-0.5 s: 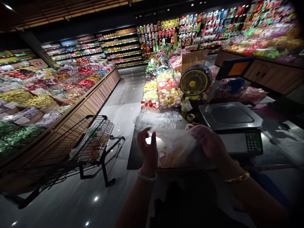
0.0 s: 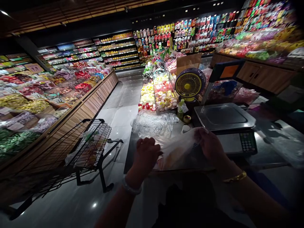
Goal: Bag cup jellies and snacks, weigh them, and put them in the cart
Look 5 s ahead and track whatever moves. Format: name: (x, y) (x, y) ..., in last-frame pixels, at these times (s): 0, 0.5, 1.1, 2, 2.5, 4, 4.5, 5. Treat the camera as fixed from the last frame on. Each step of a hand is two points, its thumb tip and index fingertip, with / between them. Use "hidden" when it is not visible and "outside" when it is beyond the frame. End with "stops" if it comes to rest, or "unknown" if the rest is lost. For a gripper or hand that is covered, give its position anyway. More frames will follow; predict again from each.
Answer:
white plastic bag of snacks: (175, 151) (172, 152) (172, 153) (169, 153) (170, 154) (156, 176) (69, 198) (39, 153)
left hand: (160, 151)/(159, 152) (158, 150)/(147, 136) (171, 134)/(167, 133) (173, 133)/(171, 134) (168, 134)/(172, 131) (148, 165)/(148, 158) (50, 186)/(56, 183) (24, 144)/(27, 141)
right hand: (200, 128)/(196, 132) (194, 138)/(192, 130) (180, 127)/(183, 130) (172, 132)/(169, 131) (172, 135)/(167, 134) unknown

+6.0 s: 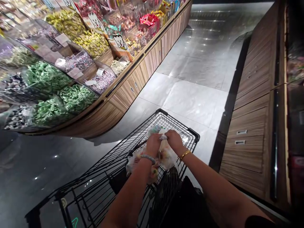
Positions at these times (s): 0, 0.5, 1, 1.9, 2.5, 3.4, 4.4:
white plastic bag of snacks: (164, 153) (168, 153) (176, 145) (176, 145) hidden hidden hidden
left hand: (161, 138)/(164, 136) (168, 143)/(168, 140) (258, 214)/(256, 195) outside unknown
right hand: (168, 136)/(165, 138) (174, 154)/(172, 146) outside unknown

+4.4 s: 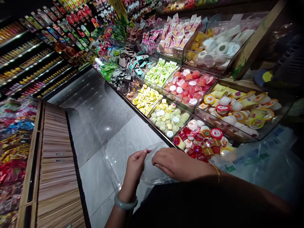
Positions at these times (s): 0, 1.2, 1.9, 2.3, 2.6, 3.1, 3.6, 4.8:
clear plastic bag: (138, 165) (174, 92) (168, 102) (173, 106) (172, 104) (172, 105) (173, 107) (172, 108)
red jelly cup: hidden hidden (178, 116) (183, 115) (185, 115) hidden hidden hidden
red jelly cup: hidden hidden hidden hidden hidden (188, 120) (182, 108) hidden
left hand: (148, 150)/(150, 152) (158, 89)/(161, 89) (171, 108)/(174, 109) (178, 110)/(181, 111) (178, 109)/(181, 110) (180, 110)/(182, 110) (171, 107)/(175, 106) (174, 109)/(177, 109)
right hand: (161, 159)/(156, 162) (190, 128)/(190, 126) (179, 116)/(178, 116) (195, 124)/(195, 127) (196, 139)/(196, 133) (188, 118)/(188, 117) (195, 127)/(194, 128) (179, 112)/(182, 111)

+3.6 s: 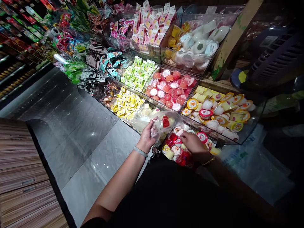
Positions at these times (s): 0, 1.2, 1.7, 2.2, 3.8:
right hand: (181, 136)/(180, 136) (162, 124)/(166, 121) (185, 155)/(184, 154) (185, 149)/(186, 146) (188, 142)/(189, 145)

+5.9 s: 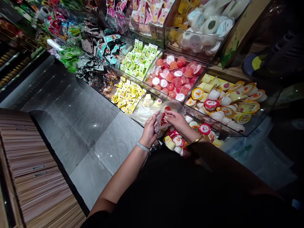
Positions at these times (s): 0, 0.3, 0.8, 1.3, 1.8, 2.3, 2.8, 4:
yellow jelly cup: hidden (170, 144) (172, 143) (170, 111) hidden hidden hidden hidden
yellow jelly cup: hidden hidden hidden hidden hidden (186, 137) (175, 116) (161, 110)
right hand: (164, 115)/(165, 113) (173, 136)/(170, 135) (172, 146)/(170, 142) (170, 117)/(169, 111) (185, 131)/(186, 132) (187, 138)/(187, 135) (176, 116)/(176, 119) (189, 128)/(186, 128)

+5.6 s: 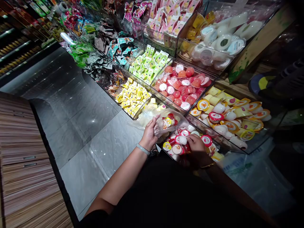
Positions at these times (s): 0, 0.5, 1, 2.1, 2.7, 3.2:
clear plastic bag: (161, 121) (158, 122) (159, 121) (105, 196) outside hidden
white jelly cup: (183, 140) (168, 119) (160, 121) (101, 197) hidden hidden
left hand: (157, 116)/(160, 114) (158, 118)/(161, 116) (157, 117)/(160, 115) outside/(4, 202) unknown
right hand: (186, 137)/(185, 139) (174, 119)/(172, 119) (183, 125)/(187, 123) (166, 167)/(160, 173) outside unknown

